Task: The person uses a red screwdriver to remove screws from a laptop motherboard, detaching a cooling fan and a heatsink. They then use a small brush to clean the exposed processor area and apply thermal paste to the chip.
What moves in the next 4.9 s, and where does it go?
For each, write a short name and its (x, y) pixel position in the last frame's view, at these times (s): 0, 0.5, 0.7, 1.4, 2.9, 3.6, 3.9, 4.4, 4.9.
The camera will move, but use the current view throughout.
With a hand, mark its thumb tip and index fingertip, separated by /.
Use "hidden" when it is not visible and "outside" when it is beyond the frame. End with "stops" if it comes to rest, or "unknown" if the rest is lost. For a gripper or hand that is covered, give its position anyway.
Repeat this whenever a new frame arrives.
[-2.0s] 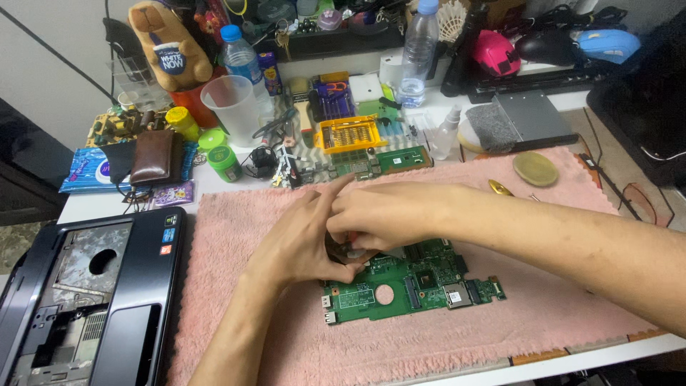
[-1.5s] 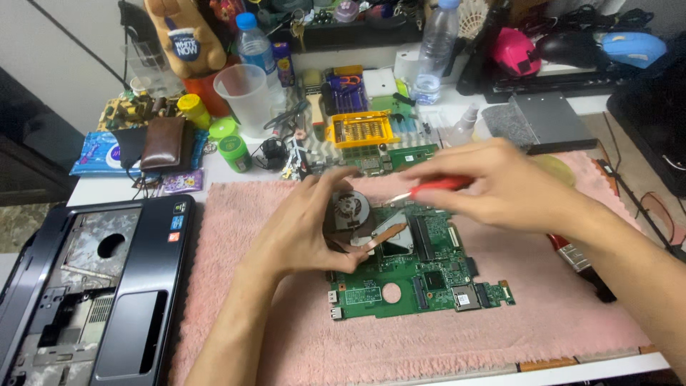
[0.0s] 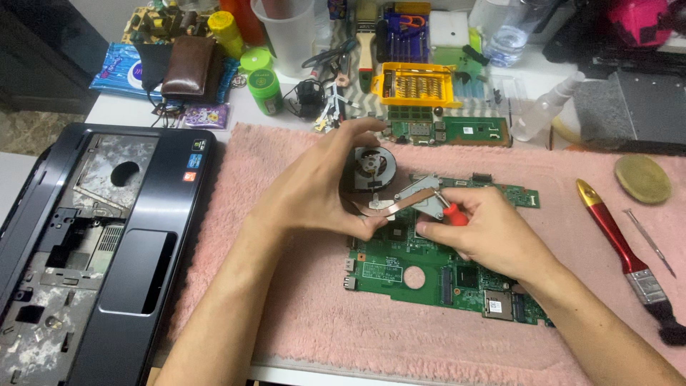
red screwdriver: (454, 214) (448, 218) (451, 223) (418, 245) hidden (679, 205) (597, 251) (545, 260) (548, 253)
cooling fan with copper heatsink: (386, 182) (388, 179) (388, 177) (375, 127) outside (668, 94) stops
small metal screwdriver bit: hidden hidden hidden (394, 242) hidden (685, 147) (576, 210) (539, 215) (535, 210)
left hand: (381, 225)/(381, 127) (385, 231)/(371, 128) (380, 220)/(366, 125) (377, 172)/(335, 87) (402, 229)/(417, 182) (378, 209)/(401, 195) (381, 208)/(390, 207) (409, 211)/(411, 199) (434, 244)/(436, 216)
right hand: (417, 227)/(408, 217) (416, 223)/(404, 212) (419, 221)/(417, 230) (408, 245)/(399, 232) outside (681, 172)/(663, 160) (591, 248)/(590, 218) (563, 254)/(568, 224) (577, 259)/(576, 237)

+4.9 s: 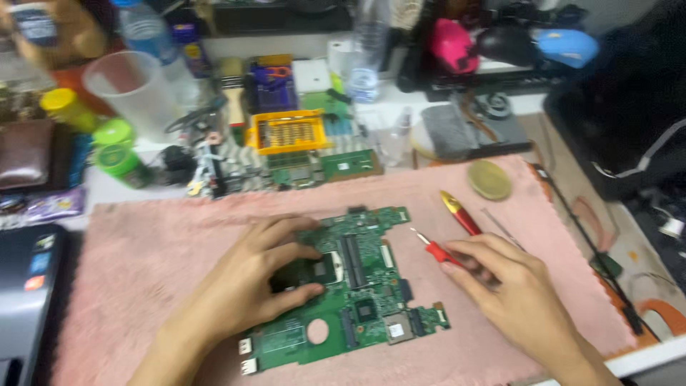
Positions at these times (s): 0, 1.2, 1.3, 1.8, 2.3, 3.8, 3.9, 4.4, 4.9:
red screwdriver: (447, 257) (481, 274) (481, 274) (481, 274) (481, 274) (481, 274) (477, 272) (460, 263) (474, 257)
small metal screwdriver bit: (413, 231) (416, 230) (416, 230) (416, 230) (416, 230) hidden hidden (418, 236) (442, 232)
small metal screwdriver bit: hidden hidden hidden hidden hidden (312, 238) (326, 248) (337, 261) hidden
left hand: (321, 291)/(319, 262) (315, 278)/(313, 245) (316, 273)/(315, 247) (315, 259)/(326, 255) (312, 260)/(325, 254) (313, 250)/(317, 228) (321, 262)/(326, 235) (340, 278)/(336, 260) (294, 233)/(290, 230)
right hand: (447, 271)/(442, 251) (278, 118)/(271, 118) (278, 125)/(270, 131) (293, 121)/(274, 144) (289, 128)/(279, 144) (309, 238)/(311, 242) (331, 243)/(317, 230) (424, 256)/(431, 246) (451, 235)/(448, 236)

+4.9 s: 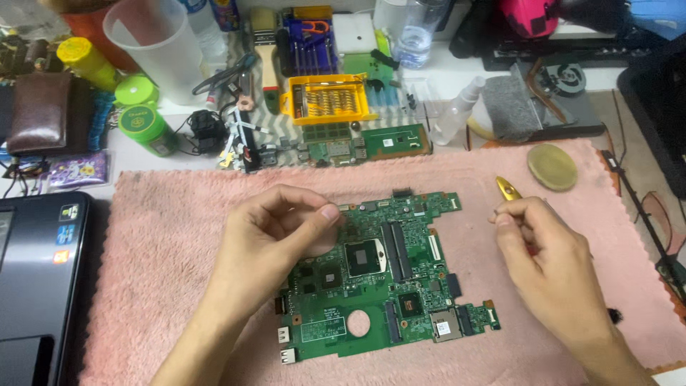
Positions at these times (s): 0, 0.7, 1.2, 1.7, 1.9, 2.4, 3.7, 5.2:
red screwdriver: (511, 243) (537, 236) (452, 240) (449, 252) (450, 253) (470, 250) (440, 242) (443, 238)
small metal screwdriver bit: (493, 220) (475, 230) hidden hidden hidden hidden hidden hidden
small metal screwdriver bit: hidden hidden (358, 219) (367, 229) (368, 233) (382, 245) (376, 252) (373, 251)
left hand: (333, 216)/(328, 211) (356, 237)/(352, 231) (347, 222)/(343, 227) (357, 235)/(348, 236) (358, 241)/(351, 238) (376, 251)/(376, 256) (329, 226)/(328, 219) (354, 282)/(351, 242)
right hand: (504, 224)/(498, 224) (485, 244)/(499, 203) (418, 245)/(400, 207) (400, 252)/(393, 227) (399, 254)/(396, 228) (423, 249)/(415, 235) (402, 244)/(404, 197) (388, 250)/(410, 201)

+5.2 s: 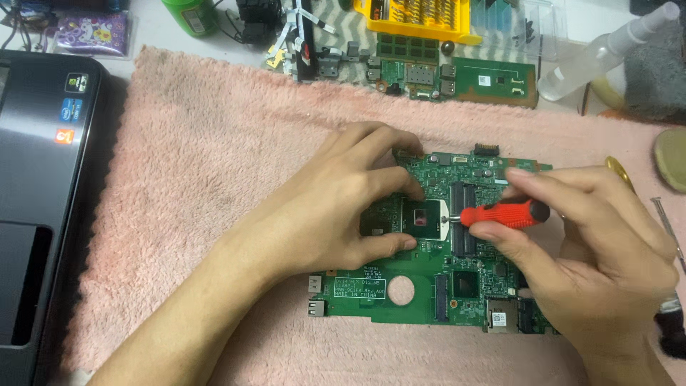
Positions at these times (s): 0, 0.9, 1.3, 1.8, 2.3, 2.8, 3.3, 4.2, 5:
red screwdriver: (502, 216) (487, 222) (485, 218) (500, 215) (550, 186) (517, 202) (497, 199) (538, 180) (513, 233)
small metal screwdriver bit: (447, 219) (447, 220) (449, 219) (454, 219) (453, 199) (447, 194) (434, 190) (417, 106) hidden
left hand: (413, 250)/(420, 202) (413, 250)/(418, 200) (413, 251)/(422, 201) (416, 248)/(424, 204) (462, 214)/(458, 204) (454, 196)/(450, 201) (444, 192)/(444, 194) (414, 122)/(405, 122) outside
right hand: (467, 222)/(521, 166) (503, 226)/(490, 213) (503, 224)/(486, 192) (491, 220)/(505, 180) (568, 188)/(582, 164) (527, 209)/(541, 204) (507, 208)/(517, 195) (554, 195)/(566, 180) (521, 257)/(511, 223)

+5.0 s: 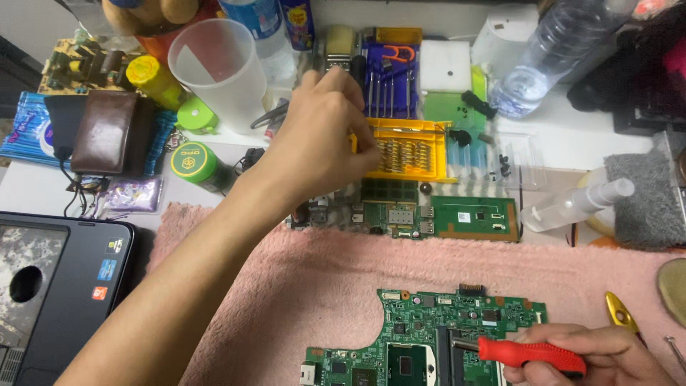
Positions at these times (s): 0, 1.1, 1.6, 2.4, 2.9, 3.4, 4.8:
left hand: (372, 149)/(376, 154) (370, 155)/(356, 121) (355, 149)/(349, 131) (371, 156)/(364, 130) (365, 157)/(357, 129) (366, 163)/(352, 135) (365, 150)/(351, 124)
right hand: outside/(522, 340) (514, 367)/(542, 362) (515, 366)/(540, 355) (516, 368)/(542, 354) (522, 362)/(547, 348) (517, 361)/(544, 348) (513, 359)/(544, 348)

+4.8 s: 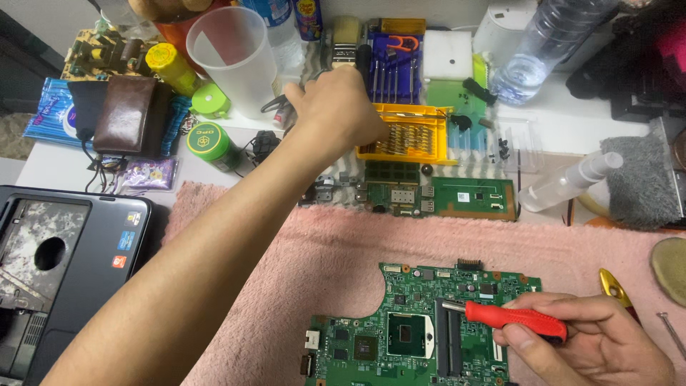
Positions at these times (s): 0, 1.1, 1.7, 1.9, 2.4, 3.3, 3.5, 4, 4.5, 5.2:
red screwdriver: (511, 318) (552, 305) (587, 293) (582, 294) (571, 300) outside outside outside outside outside
small metal screwdriver bit: hidden hidden (560, 337) (560, 337) (560, 337) (560, 337) (564, 341) outside (525, 384) outside
left hand: (369, 133)/(356, 109) (370, 120)/(358, 131) (400, 171)/(410, 130) (403, 164)/(413, 128) (399, 192)/(416, 140) (535, 318)/(551, 300) (592, 352)/(563, 336) outside outside outside
right hand: (508, 330)/(537, 319) (552, 315)/(580, 307) (597, 292)/(620, 275) (591, 294)/(613, 274) (581, 297)/(604, 277) outside outside outside outside outside

